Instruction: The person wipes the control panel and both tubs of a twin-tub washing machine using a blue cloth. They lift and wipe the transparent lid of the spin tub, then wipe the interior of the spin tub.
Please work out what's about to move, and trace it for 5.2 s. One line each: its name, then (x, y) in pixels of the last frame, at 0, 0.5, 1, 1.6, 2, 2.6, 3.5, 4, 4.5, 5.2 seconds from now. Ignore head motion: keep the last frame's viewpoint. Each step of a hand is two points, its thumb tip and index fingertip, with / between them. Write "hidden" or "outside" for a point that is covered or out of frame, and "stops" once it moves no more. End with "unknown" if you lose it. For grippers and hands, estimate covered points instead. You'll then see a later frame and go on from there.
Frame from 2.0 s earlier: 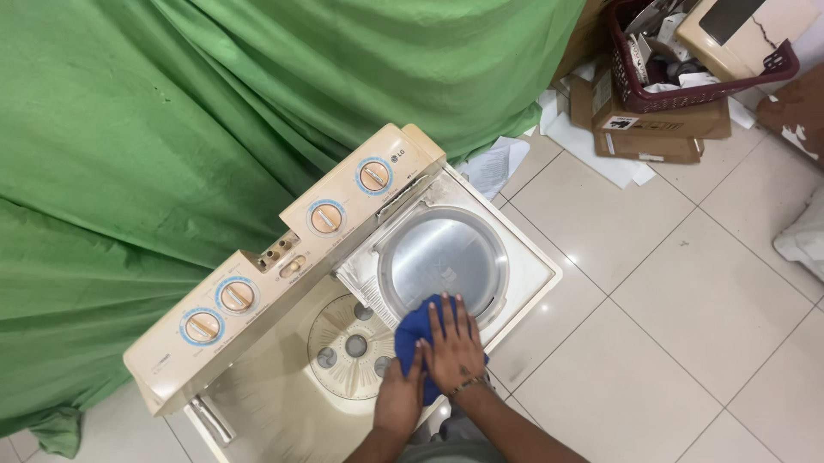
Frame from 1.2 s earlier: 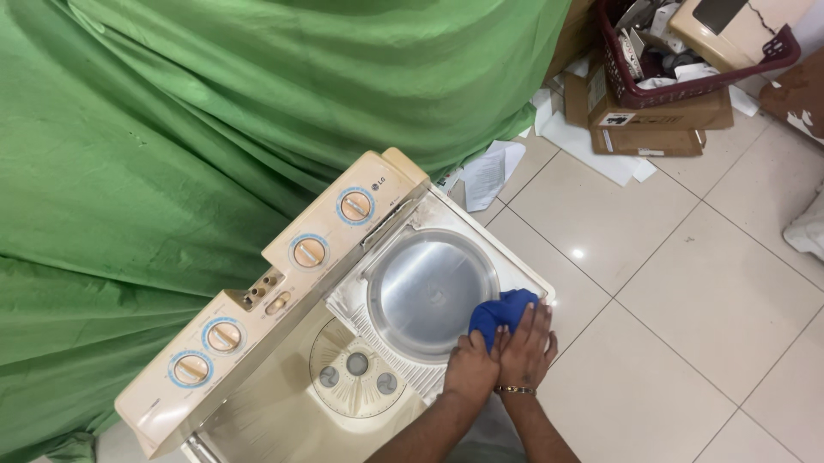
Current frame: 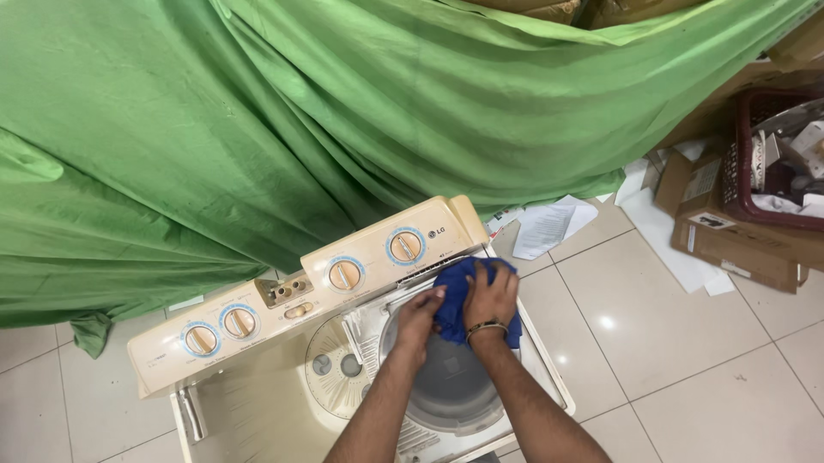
blue cloth: (463, 293) (433, 310) (436, 313) (437, 297) (433, 299) (425, 320) (423, 305) (421, 318) (408, 322) (401, 328)
cream hinged plastic flap: (426, 275) (435, 271) (437, 272) (437, 264) (435, 261) (433, 268) stops
left hand: (442, 295)/(445, 291) (410, 285)/(414, 284) (410, 288)/(416, 291) (425, 301)/(411, 291) (419, 299)/(406, 291) (412, 298)/(397, 293) (414, 303)/(401, 296) (406, 306)/(392, 306) (392, 314)/(381, 319) (384, 318)/(378, 319)
right hand: (470, 276)/(478, 261) (446, 285)/(453, 271) (450, 285)/(463, 276) (459, 280)/(467, 270) (452, 277)/(463, 272) (438, 272)/(442, 263) (445, 281)/(456, 274) (428, 280)/(437, 269) (410, 289)/(417, 278) (408, 294)/(416, 284)

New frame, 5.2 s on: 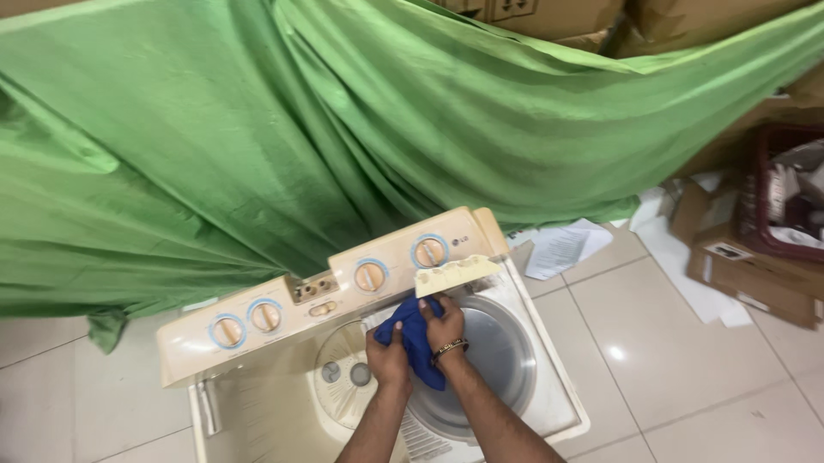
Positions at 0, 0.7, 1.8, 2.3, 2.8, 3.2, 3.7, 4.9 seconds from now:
blue cloth: (413, 334) (405, 335) (460, 314) (434, 324) (455, 311) (450, 313) (440, 313) (458, 301)
left hand: (398, 323)/(392, 325) (389, 325)/(378, 322) (444, 303)/(431, 298) (412, 310)/(407, 310) (436, 289)/(427, 284) (428, 292)/(426, 289) (415, 296)/(414, 292) (445, 308)/(434, 299)
right hand: (422, 302)/(430, 293) (415, 304)/(421, 295) (482, 287)/(490, 280) (450, 298)/(459, 288) (475, 281)/(484, 273) (470, 283)/(479, 274) (463, 284)/(471, 276) (473, 285)/(484, 274)

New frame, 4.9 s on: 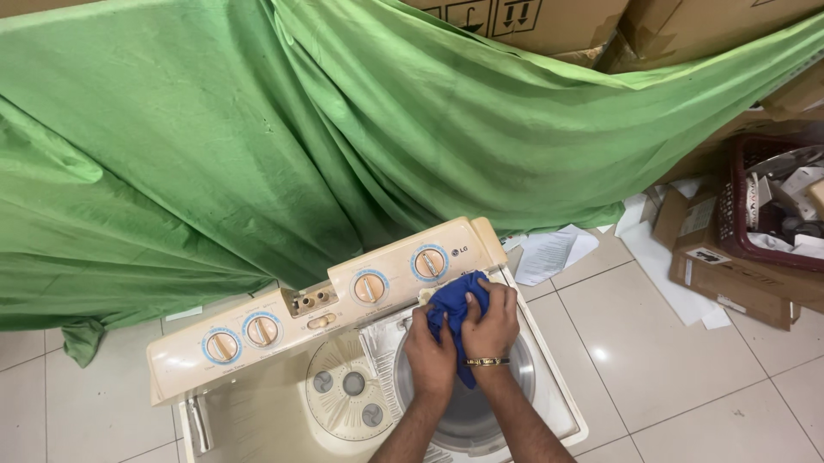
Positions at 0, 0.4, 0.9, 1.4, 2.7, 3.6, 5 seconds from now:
blue cloth: (456, 310) (459, 319) (449, 319) (443, 308) (368, 274) (368, 286) (367, 267)
left hand: (442, 317)/(431, 308) (447, 327)/(436, 316) (435, 320)/(426, 308) (433, 333)/(429, 315) (367, 315)/(354, 283) (362, 303)/(360, 276) (368, 289)/(356, 273)
right hand: (471, 294)/(482, 283) (476, 304)/(488, 294) (464, 301)/(478, 290) (456, 295)/(462, 281) (364, 288)/(367, 260) (366, 281)/(368, 251) (363, 281)/(359, 246)

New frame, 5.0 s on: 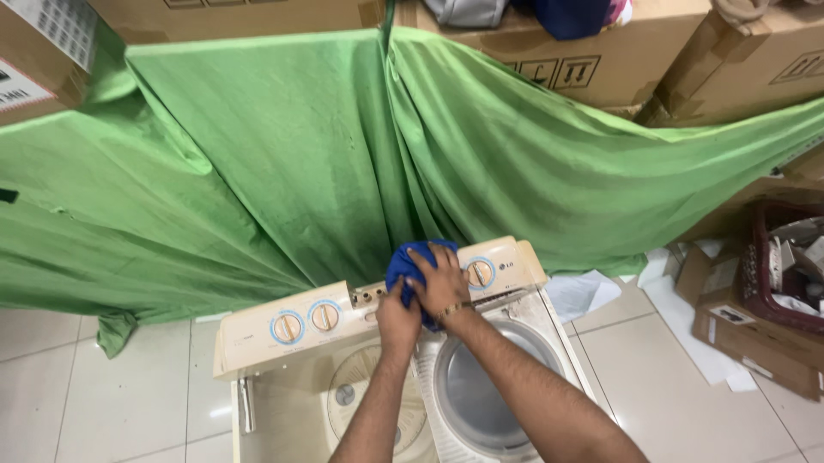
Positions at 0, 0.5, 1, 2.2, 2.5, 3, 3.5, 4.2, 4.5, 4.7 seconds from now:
blue cloth: (416, 270) (422, 303) (482, 253) (524, 240) (528, 243) (506, 333) (474, 315) (398, 303) (375, 301) (372, 310)
left hand: (413, 290)/(404, 275) (424, 332)/(417, 311) (468, 293)/(454, 249) (550, 271)/(542, 242) (562, 265)/(548, 241) (493, 382)/(479, 343) (460, 351)/(451, 321) (392, 326)/(378, 307) (378, 321)/(352, 310) (378, 326)/(355, 311)
right hand: (411, 281)/(412, 250) (433, 314)/(424, 287) (456, 270)/(472, 231) (522, 255)/(521, 243) (532, 246)/(525, 250) (493, 329)/(511, 306) (461, 315)/(480, 289) (397, 304)/(411, 293) (368, 301)/(382, 286) (367, 309)/(360, 302)

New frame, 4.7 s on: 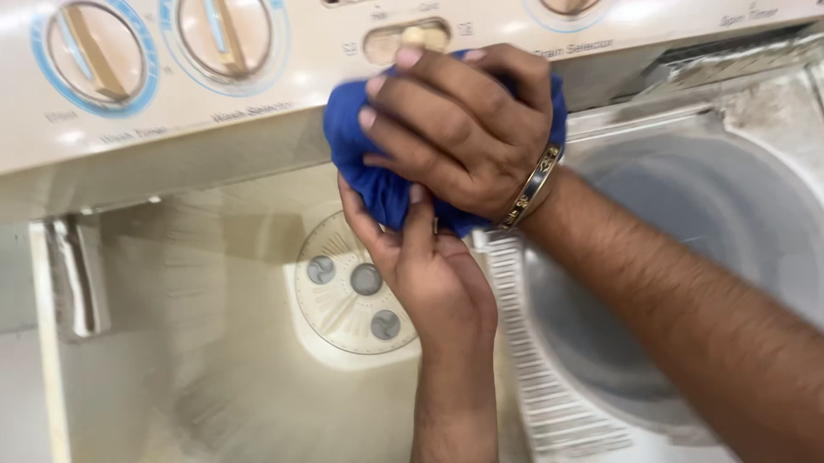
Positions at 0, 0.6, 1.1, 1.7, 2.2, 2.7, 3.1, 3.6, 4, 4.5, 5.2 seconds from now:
blue cloth: (399, 148) (264, 169) (236, 180) (157, 194) (9, 304) (89, 295) (102, 374) outside outside outside (701, 405)
left hand: (415, 193)/(352, 156) (220, 261)/(181, 200) (177, 252)/(201, 210) (135, 243)/(92, 223) outside (60, 282)/(72, 245) (85, 381)/(109, 346) outside outside outside (681, 460)/(625, 422)
right hand: (386, 140)/(368, 110) (174, 237)/(167, 214) (162, 235)/(120, 231) (102, 217)/(44, 207) (49, 275)/(80, 233) (51, 291)/(112, 214) (66, 385)/(108, 294) outside outside outside outside/(705, 371)

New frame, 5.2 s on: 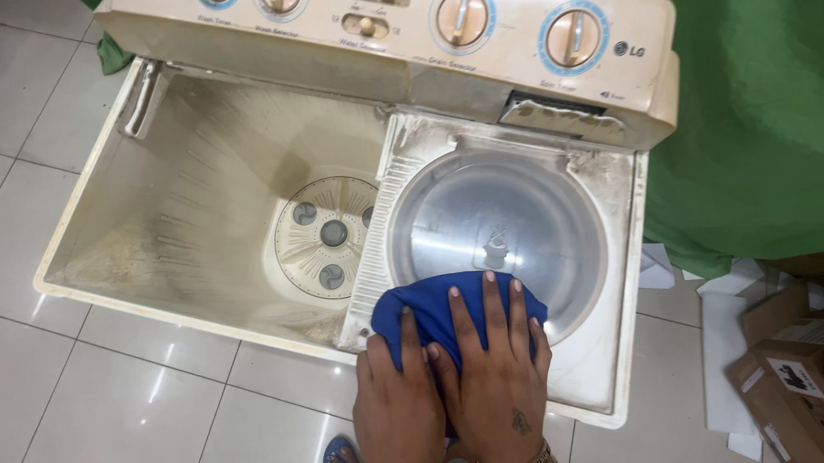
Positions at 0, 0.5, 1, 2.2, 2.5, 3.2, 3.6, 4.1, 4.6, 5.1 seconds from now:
blue cloth: (451, 315) (455, 255) (432, 179) (460, 170) (531, 186) (587, 268) (579, 343) (528, 390) (360, 329) (385, 197)
left hand: (429, 353)/(404, 310) (440, 268)/(413, 236) (427, 187)/(398, 160) (454, 181)/(442, 142) (533, 186)/(518, 148) (576, 282)/(579, 235) (555, 385)/(567, 325) (508, 423)/(514, 378) (341, 364)/(334, 309) (372, 193)/(367, 156)
right hand: (432, 345)/(457, 289) (443, 262)/(458, 217) (427, 179)/(441, 138) (458, 174)/(469, 143) (532, 182)/(543, 150) (588, 276)/(608, 236) (584, 373)/(610, 326) (511, 411)/(537, 396) (351, 348)/(363, 315) (390, 180)/(399, 168)

